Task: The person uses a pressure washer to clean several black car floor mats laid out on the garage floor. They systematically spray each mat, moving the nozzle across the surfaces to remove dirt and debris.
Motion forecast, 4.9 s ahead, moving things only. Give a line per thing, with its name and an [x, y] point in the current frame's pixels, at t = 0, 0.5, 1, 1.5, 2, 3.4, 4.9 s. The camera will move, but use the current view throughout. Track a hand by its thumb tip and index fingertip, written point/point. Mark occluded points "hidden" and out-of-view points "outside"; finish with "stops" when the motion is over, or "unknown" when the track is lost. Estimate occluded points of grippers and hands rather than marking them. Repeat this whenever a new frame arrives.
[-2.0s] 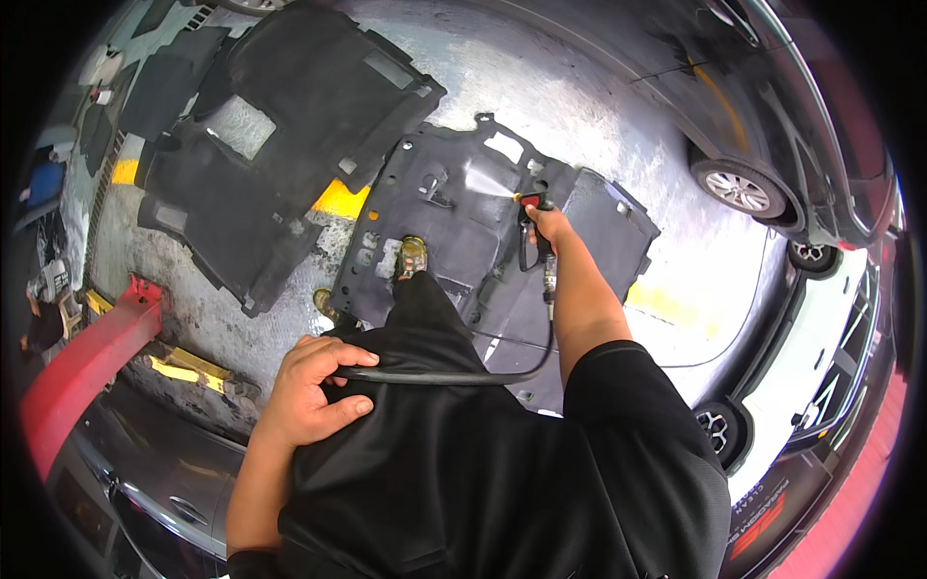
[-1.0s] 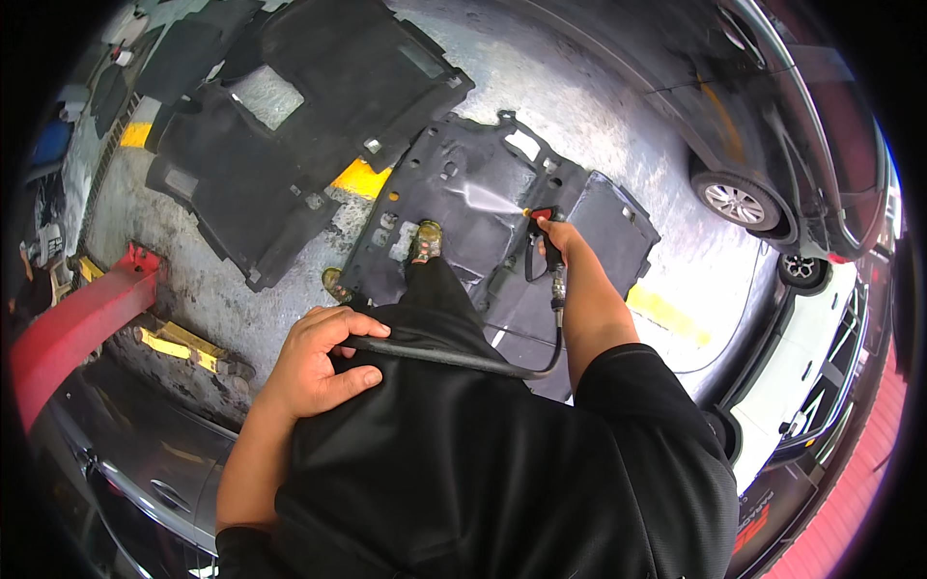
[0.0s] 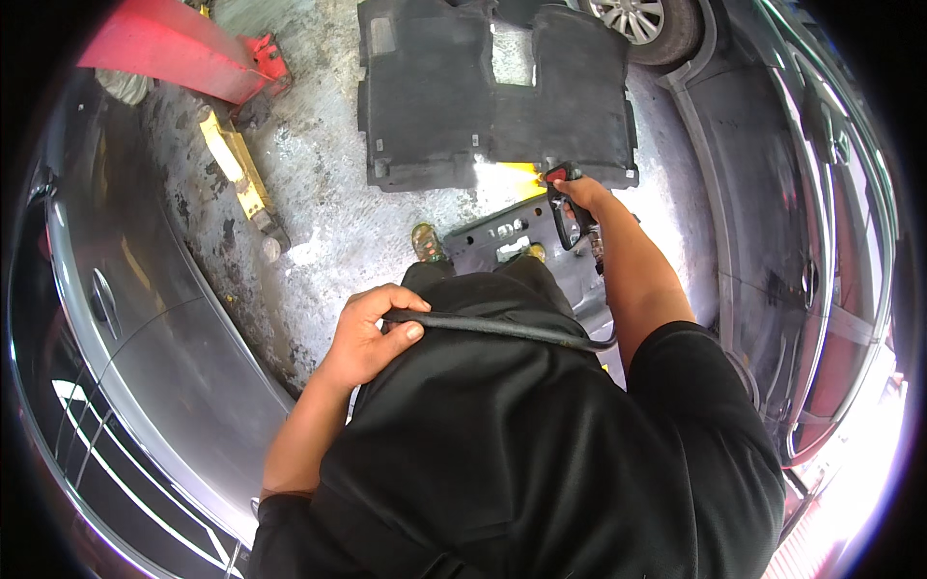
black and red pressure washer spray gun: [559, 184] [522, 183] [532, 130] [497, 155] [464, 195] [424, 209] [387, 153]
black pressure washer hose: [492, 327] [441, 316] [520, 271] [437, 300] [369, 329] [408, 282] [401, 245]
left hand: [421, 328]/[421, 309] [339, 330]/[338, 283] [315, 396]/[302, 384] [225, 345]/[218, 331] [338, 200]/[333, 182] [380, 169]/[371, 167] [329, 170]/[323, 160]
right hand: [552, 182]/[555, 189] [518, 182]/[520, 196] [528, 142]/[532, 139] [488, 165]/[495, 163] [458, 203]/[469, 197] [425, 225]/[433, 206] [392, 165]/[397, 150]

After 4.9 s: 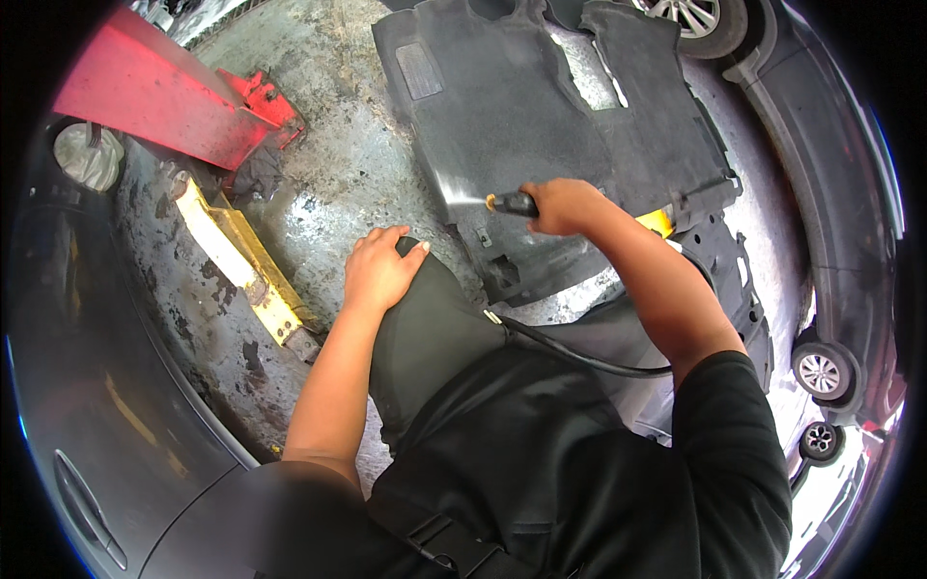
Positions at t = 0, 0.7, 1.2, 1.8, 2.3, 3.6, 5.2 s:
black and red pressure washer spray gun: [517, 204] [513, 211] [506, 179] [667, 277] [680, 297] [665, 208] [633, 177]
black pressure washer hose: [579, 358] [578, 357] [577, 356] [614, 412] [607, 422] [594, 389] [387, 509]
left hand: [422, 247]/[402, 230] [426, 244]/[406, 228] [425, 243]/[406, 228] [423, 242]/[406, 225] [428, 237]/[412, 221] [429, 236]/[409, 219] [646, 272]/[628, 137]
right hand: [535, 224]/[531, 199] [532, 227]/[524, 205] [528, 199]/[520, 179] [664, 295]/[668, 289] [676, 315]/[678, 313] [659, 225]/[661, 219] [604, 132]/[581, 176]

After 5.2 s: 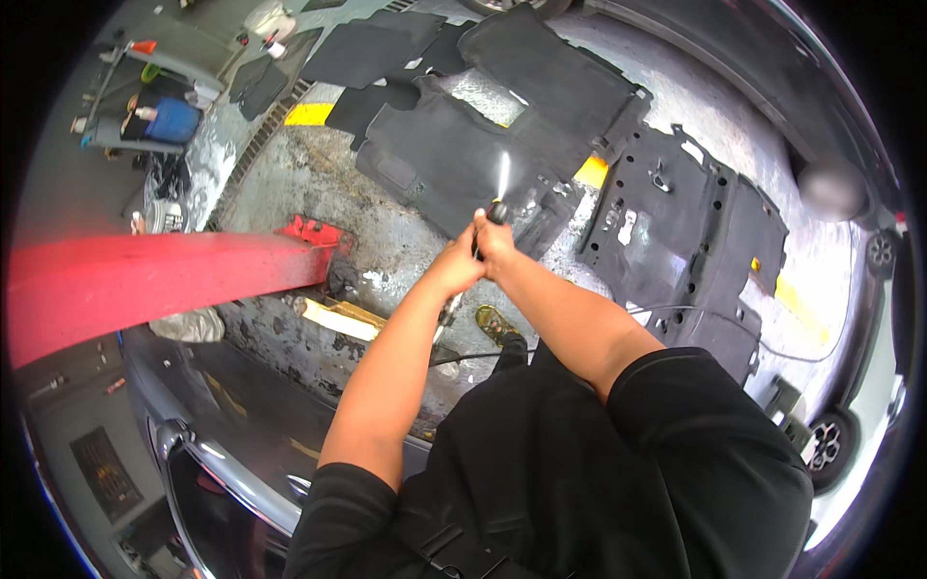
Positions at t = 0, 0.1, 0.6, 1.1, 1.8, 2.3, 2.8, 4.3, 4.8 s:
black and red pressure washer spray gun: [494, 217] [489, 237] [390, 268] [460, 247] [336, 184] [315, 166] [328, 173] [344, 170] [354, 182]
black pressure washer hose: [466, 356] [459, 345] [398, 374] [490, 288] [405, 278] [364, 277] [365, 281] [374, 268] [372, 282]
left hand: [488, 258]/[478, 215] [469, 284]/[464, 243] [387, 313]/[368, 288] [464, 295]/[430, 264] [345, 202]/[322, 201] [318, 181]/[300, 178] [331, 188]/[316, 189] [345, 188]/[331, 184] [355, 195]/[347, 195]
right hand: [480, 203]/[490, 213] [469, 230]/[478, 239] [545, 199]/[538, 213] [553, 166]/[554, 183] [691, 200]/[692, 206] [626, 289]/[633, 290] [632, 274]/[641, 273] [631, 317]/[639, 319] [636, 293]/[645, 294]

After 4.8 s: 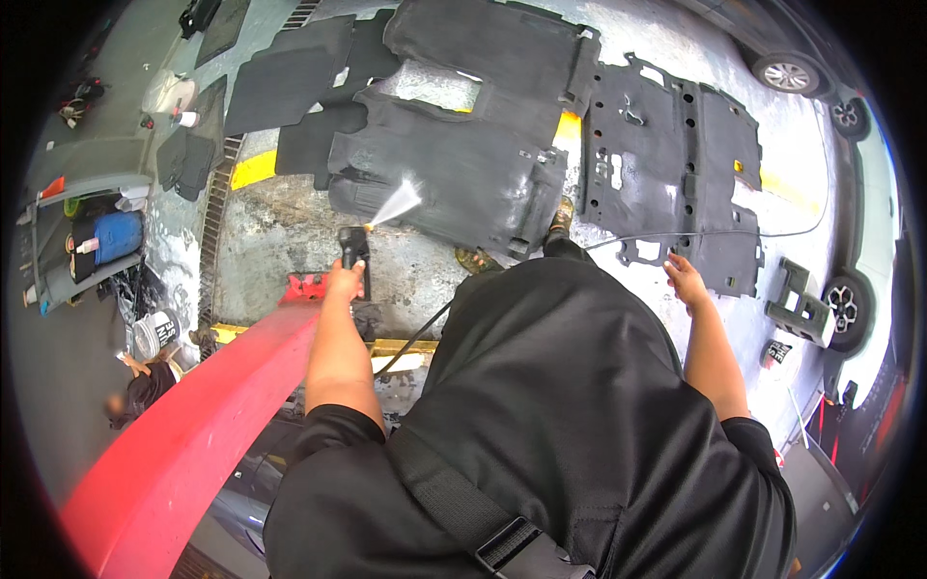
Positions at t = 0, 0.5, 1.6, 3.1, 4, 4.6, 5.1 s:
black and red pressure washer spray gun: [353, 246] [448, 238] [388, 162] [498, 128] [520, 160] [487, 155] [525, 122]
black pressure washer hose: [417, 336] [449, 313] [491, 259] [511, 242] [515, 243] [510, 239] [531, 227]
left hand: [361, 260]/[351, 262] [453, 263]/[434, 247] [407, 184]/[372, 181] [498, 149]/[477, 129] [522, 176]/[499, 164] [492, 175]/[466, 159] [528, 142]/[498, 126]
right hand: [664, 265]/[669, 259] [669, 258]/[672, 254] [708, 170]/[706, 171] [697, 208]/[697, 208] [694, 194]/[692, 194] [693, 193]/[692, 194] [682, 188]/[681, 191]

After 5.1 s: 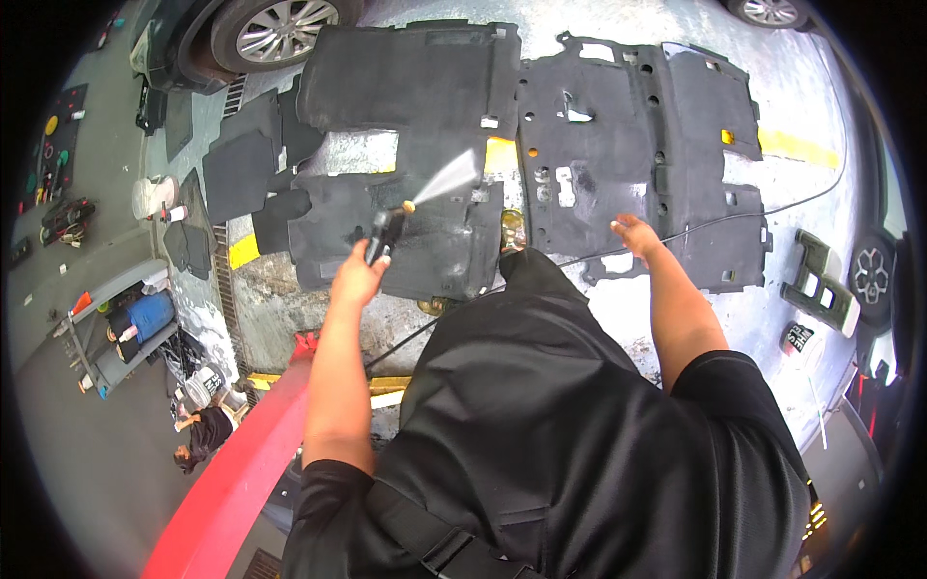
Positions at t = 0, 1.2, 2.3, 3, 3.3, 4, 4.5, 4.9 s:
black and red pressure washer spray gun: [387, 232] [337, 125] [256, 110] [257, 94] [257, 112] [285, 143] [369, 130] [404, 146]
black pressure washer hose: [403, 342] [368, 211] [328, 207] [318, 197] [324, 208] [338, 229] [336, 198] [472, 187]
left hand: [387, 260]/[365, 243] [339, 145]/[320, 137] [261, 114]/[250, 126] [263, 101]/[250, 111] [262, 116]/[251, 130] [291, 153]/[281, 162] [360, 148]/[352, 138] [398, 164]/[386, 151]
right hand: [612, 225]/[619, 220] [627, 282]/[631, 284] [602, 230]/[615, 234] [589, 224]/[605, 226] [589, 185]/[605, 184] [591, 193]/[605, 192] [586, 157]/[600, 153] [642, 202]/[649, 204]

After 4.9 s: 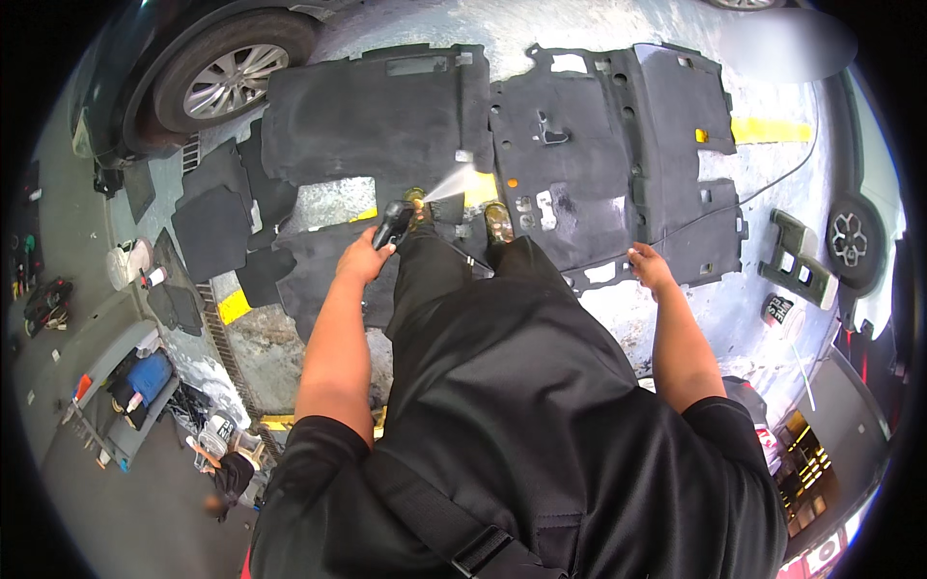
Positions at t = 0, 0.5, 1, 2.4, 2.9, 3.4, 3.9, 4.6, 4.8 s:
black and red pressure washer spray gun: [392, 223] [358, 228] [358, 220] [345, 174] [385, 174] [448, 165] [454, 107] [320, 140] [285, 154]
black pressure washer hose: [466, 258] [398, 269] [371, 282] [352, 281] [366, 289] [438, 269] [447, 259] [348, 289] [338, 294]
left hand: [391, 246]/[374, 228] [369, 254]/[346, 246] [365, 246]/[339, 237] [346, 200]/[320, 188] [385, 196]/[365, 183] [438, 185]/[426, 163] [446, 129]/[427, 105] [319, 165]/[290, 151] [293, 177]/[270, 173]
right hand: [626, 250]/[632, 245] [629, 214]/[632, 209] [627, 192]/[629, 182] [706, 229]/[711, 222] [651, 372]/[651, 373] [653, 326]/[662, 318] [642, 343]/[650, 337] [656, 262]/[663, 253] [633, 272]/[642, 263]

